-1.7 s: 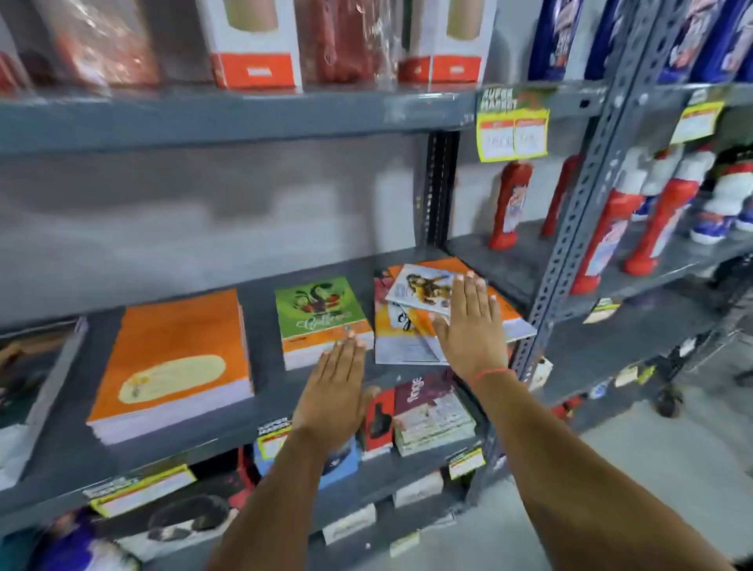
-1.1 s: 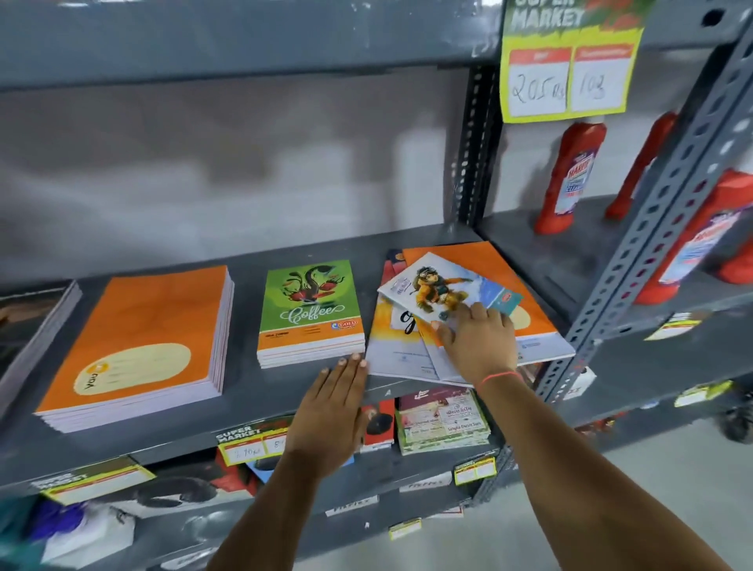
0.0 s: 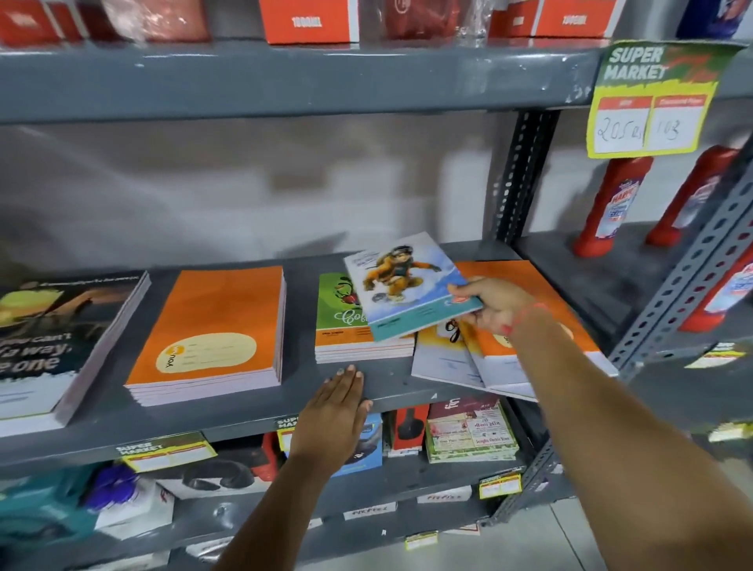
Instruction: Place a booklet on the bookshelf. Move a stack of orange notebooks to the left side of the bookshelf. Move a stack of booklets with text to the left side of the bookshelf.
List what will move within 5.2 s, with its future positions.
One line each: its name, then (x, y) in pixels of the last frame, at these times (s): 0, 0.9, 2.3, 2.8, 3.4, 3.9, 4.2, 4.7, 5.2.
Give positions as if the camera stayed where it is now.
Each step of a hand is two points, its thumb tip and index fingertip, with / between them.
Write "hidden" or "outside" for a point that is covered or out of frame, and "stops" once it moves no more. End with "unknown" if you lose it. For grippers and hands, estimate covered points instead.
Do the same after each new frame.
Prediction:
small booklet with snowboarding monkey cover: (409, 285) (360, 314) stops
orange notebook with yellow label: (529, 294) (513, 305) (249, 282) (192, 338) (210, 335) stops
"Present is a gift" booklet: (500, 367) (500, 367) (500, 367) (500, 367) (507, 329) (520, 320) (517, 319) (399, 281) (20, 337)
left hand: (369, 403)/(359, 400) (491, 346)/(494, 358) (189, 337)/(182, 329) (123, 398)/(111, 405) (436, 357)/(450, 361) (473, 354)/(473, 350) (467, 344)/(463, 337) (334, 320)/(335, 312) outside
right hand: (446, 294)/(451, 291) (568, 342)/(574, 346) (307, 310)/(309, 310) (237, 371)/(269, 376) (533, 347)/(537, 338) (566, 348)/(578, 342) (567, 350)/(569, 352) (452, 303)/(468, 297) (70, 361)/(87, 348)

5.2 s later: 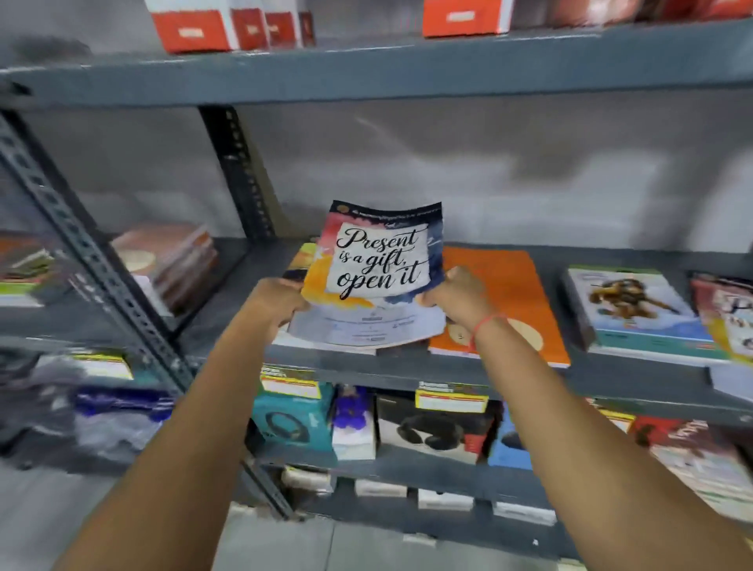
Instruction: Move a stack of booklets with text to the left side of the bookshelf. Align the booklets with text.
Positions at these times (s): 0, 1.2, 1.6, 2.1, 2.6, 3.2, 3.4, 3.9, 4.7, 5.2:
"Present is a gift" booklet: (374, 276) (330, 299) (330, 299) (330, 299) (330, 299) (330, 299) (330, 299) hidden hidden hidden
"Present is a gift" booklet: (730, 327) (730, 327) outside outside outside (383, 254) (335, 276) (332, 297) (318, 294) (318, 291)
left hand: (305, 305)/(308, 292) (555, 293)/(533, 308) outside/(727, 384) outside/(723, 385) outside (300, 309)/(301, 312) (248, 323)/(239, 327) (256, 329)/(245, 310) (240, 317)/(251, 304) (254, 346)/(252, 314)
right hand: (417, 301)/(423, 294) (604, 289)/(613, 281) outside outside outside (444, 289)/(440, 288) (381, 307)/(383, 310) (383, 327)/(403, 312) (355, 322)/(378, 305) (345, 358)/(367, 312)

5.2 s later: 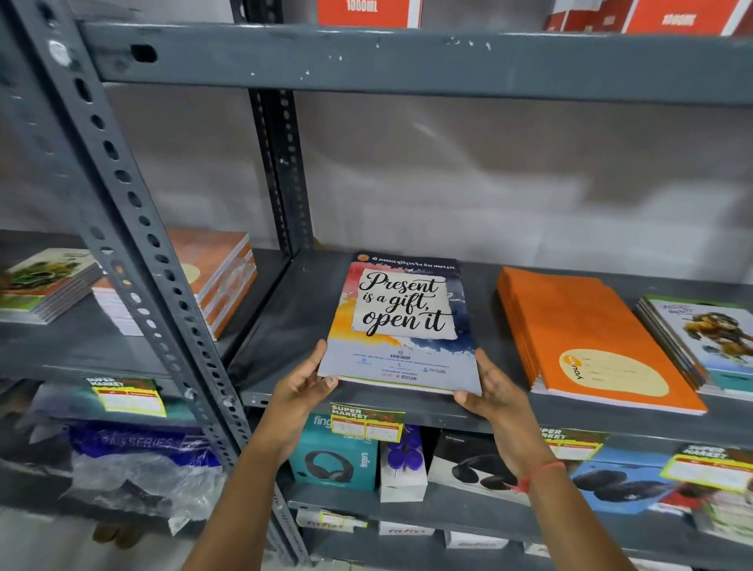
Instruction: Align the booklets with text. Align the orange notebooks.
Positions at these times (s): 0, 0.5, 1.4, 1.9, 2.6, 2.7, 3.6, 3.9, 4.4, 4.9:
left hand: (334, 383)/(324, 343) (331, 379)/(324, 342) (332, 374)/(325, 340) (334, 369)/(325, 342) (335, 361)/(324, 337) (334, 362)/(325, 339) (321, 360)/(316, 348) (470, 382)/(469, 342) (582, 370)/(536, 345) (568, 404)/(540, 360)
right hand: (451, 401)/(469, 346) (455, 410)/(461, 358) (454, 392)/(467, 347) (455, 389)/(469, 351) (457, 383)/(468, 347) (456, 383)/(468, 349) (462, 399)/(468, 358) (657, 381)/(665, 351) (712, 388)/(680, 362) (688, 407)/(675, 360)

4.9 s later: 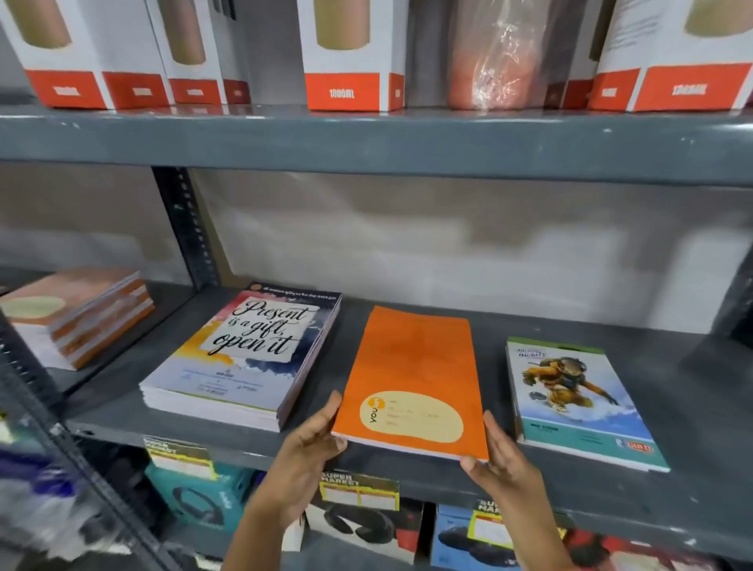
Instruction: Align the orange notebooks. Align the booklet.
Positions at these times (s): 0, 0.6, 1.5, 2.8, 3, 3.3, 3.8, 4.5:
small booklet with snowboarding monkey cover: (579, 398) (579, 398) (579, 398) (579, 398) (563, 397) (562, 397) (563, 393) (558, 390)
left hand: (348, 448)/(345, 401) (348, 430)/(347, 388) (348, 419)/(348, 390) (551, 453)/(524, 400) (551, 447)/(513, 401) (544, 445)/(519, 402) (538, 441)/(518, 411) (524, 434)/(513, 410)
right hand: (456, 457)/(481, 406) (457, 446)/(476, 409) (459, 438)/(481, 403) (674, 459)/(678, 434) (631, 459)/(641, 427) (646, 467)/(647, 427) (651, 464)/(646, 430) (650, 459)/(646, 430)

